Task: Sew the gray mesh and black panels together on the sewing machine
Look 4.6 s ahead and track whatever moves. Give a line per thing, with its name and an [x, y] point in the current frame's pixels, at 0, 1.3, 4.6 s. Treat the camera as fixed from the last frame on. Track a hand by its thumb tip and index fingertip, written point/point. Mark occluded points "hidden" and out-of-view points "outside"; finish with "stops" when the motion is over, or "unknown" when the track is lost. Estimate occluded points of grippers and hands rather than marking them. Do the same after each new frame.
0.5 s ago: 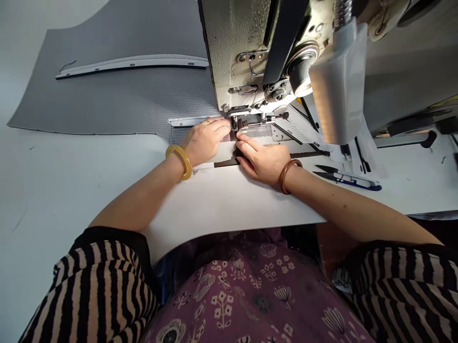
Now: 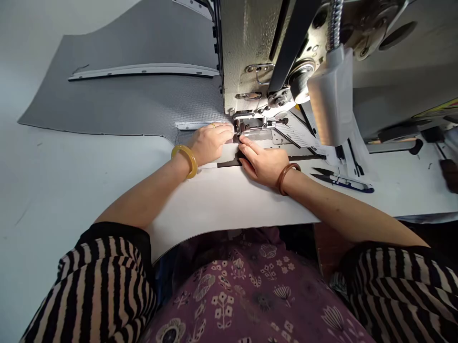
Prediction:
large black panel with gray backing: [136, 86] [82, 169] hidden
left hand: [224, 137]/[233, 139] [119, 223]/[121, 211] unknown
right hand: [242, 159]/[239, 147] [204, 166]/[189, 155] unknown

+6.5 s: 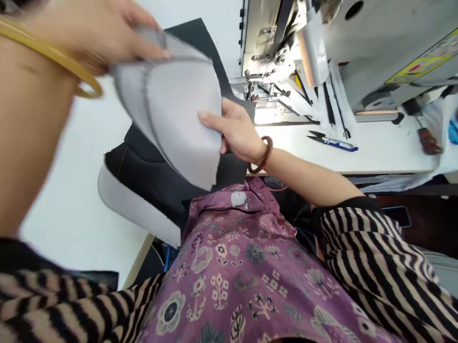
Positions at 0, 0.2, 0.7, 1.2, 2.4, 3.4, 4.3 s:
large black panel with gray backing: [168, 157] [168, 157] [168, 157] [168, 157] [188, 88] stops
gray mesh panel: [175, 110] [220, 142] [213, 156] [215, 155] [216, 159] [222, 155] [220, 154]
right hand: [193, 111]/[199, 108] [234, 131]/[240, 112] [240, 160]/[226, 144] [240, 153]/[232, 146] [244, 150]/[237, 145] [247, 140]/[240, 135] [248, 140]/[239, 136]

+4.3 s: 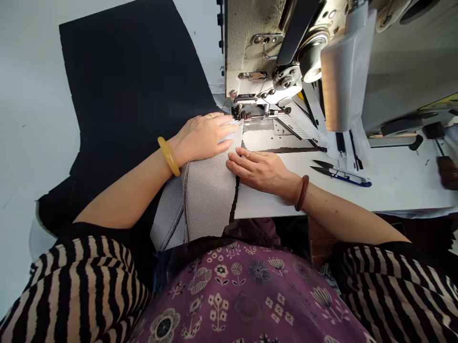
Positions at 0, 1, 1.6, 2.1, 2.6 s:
large black panel with gray backing: [132, 119] [130, 117] [122, 119] stops
gray mesh panel: [202, 189] [207, 178] stops
left hand: [229, 138]/[236, 131] [228, 134]/[229, 132] [229, 148]/[232, 133] [230, 148]/[234, 133] [229, 142]/[232, 138]
right hand: [237, 170]/[226, 163] [240, 158]/[228, 152] [318, 128]/[311, 135] [311, 114]/[320, 114] unknown

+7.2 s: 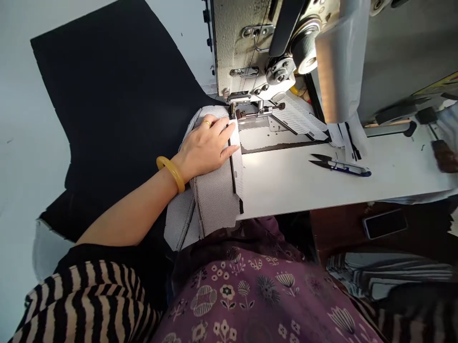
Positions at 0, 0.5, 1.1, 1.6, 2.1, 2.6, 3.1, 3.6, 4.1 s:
large black panel with gray backing: [118, 114] [118, 114] [118, 114] [118, 114] [118, 114] [116, 116] [118, 104] [121, 96] [122, 98]
gray mesh panel: [205, 186] [206, 186] [206, 185] [208, 180] [206, 181] [207, 174] [205, 162] [204, 138] [209, 132]
white strip with black edge: [235, 157] [236, 157] [236, 156] [234, 157] [235, 159] [236, 153] [234, 137] [234, 132] [234, 133]
left hand: [237, 146]/[236, 128] [236, 146]/[233, 134] [234, 170]/[234, 152] [232, 165]/[231, 146] [233, 163]/[234, 149] [232, 156]/[234, 145] [231, 140]/[230, 133] [228, 163]/[235, 151] [225, 162]/[231, 153]

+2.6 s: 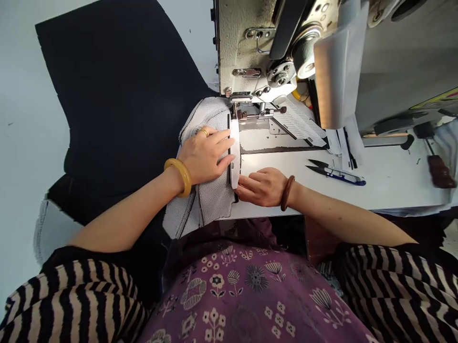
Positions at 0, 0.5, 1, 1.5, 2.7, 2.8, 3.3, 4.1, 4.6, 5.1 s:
large black panel with gray backing: [118, 107] [121, 95] [125, 87] [125, 90] [119, 85] [121, 84] [119, 79] [121, 81] [124, 76] [120, 69]
gray mesh panel: [204, 171] [203, 159] [204, 136] [209, 129] [204, 116] [203, 114] [201, 107] [201, 106] [202, 105] [199, 93]
white strip with black edge: [235, 152] [234, 137] [234, 132] [234, 133] [234, 119] [234, 119] [234, 113] [235, 117] [235, 119] hidden
left hand: [230, 155]/[234, 145] [231, 139]/[230, 133] [226, 162]/[233, 151] [223, 161]/[230, 152] [229, 141]/[231, 139] [229, 140]/[231, 136] [231, 129]/[227, 128] [228, 142]/[235, 136] [221, 138]/[232, 136] [219, 124]/[226, 129]
right hand: [236, 191]/[242, 189] [238, 170]/[237, 171] [235, 175]/[226, 172] [235, 171]/[230, 173] [239, 152]/[231, 155] [238, 150]/[231, 153] [239, 142]/[231, 143] [238, 155]/[224, 152] [237, 158]/[226, 156] [237, 146]/[226, 141]

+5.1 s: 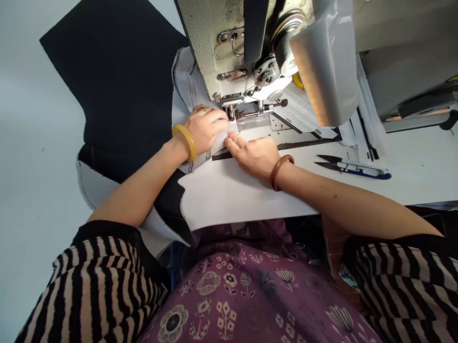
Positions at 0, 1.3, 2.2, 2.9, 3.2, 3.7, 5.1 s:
large black panel with gray backing: [122, 86] [131, 89] [119, 81] [116, 81] [117, 80] [111, 111] [148, 251]
gray mesh panel: [195, 98] [192, 104] [186, 86] [184, 85] [186, 84] [182, 87] [210, 117]
left hand: [218, 126]/[226, 130] [221, 139]/[230, 141] [217, 127]/[225, 130] [216, 127]/[226, 128] [218, 128]/[227, 130] [219, 125]/[229, 122] [130, 103]/[137, 109]
right hand: [237, 147]/[228, 142] [237, 148]/[229, 145] [234, 147]/[226, 132] [234, 147]/[227, 134] [234, 146]/[228, 136] [217, 188]/[213, 175] [282, 220]/[273, 219]

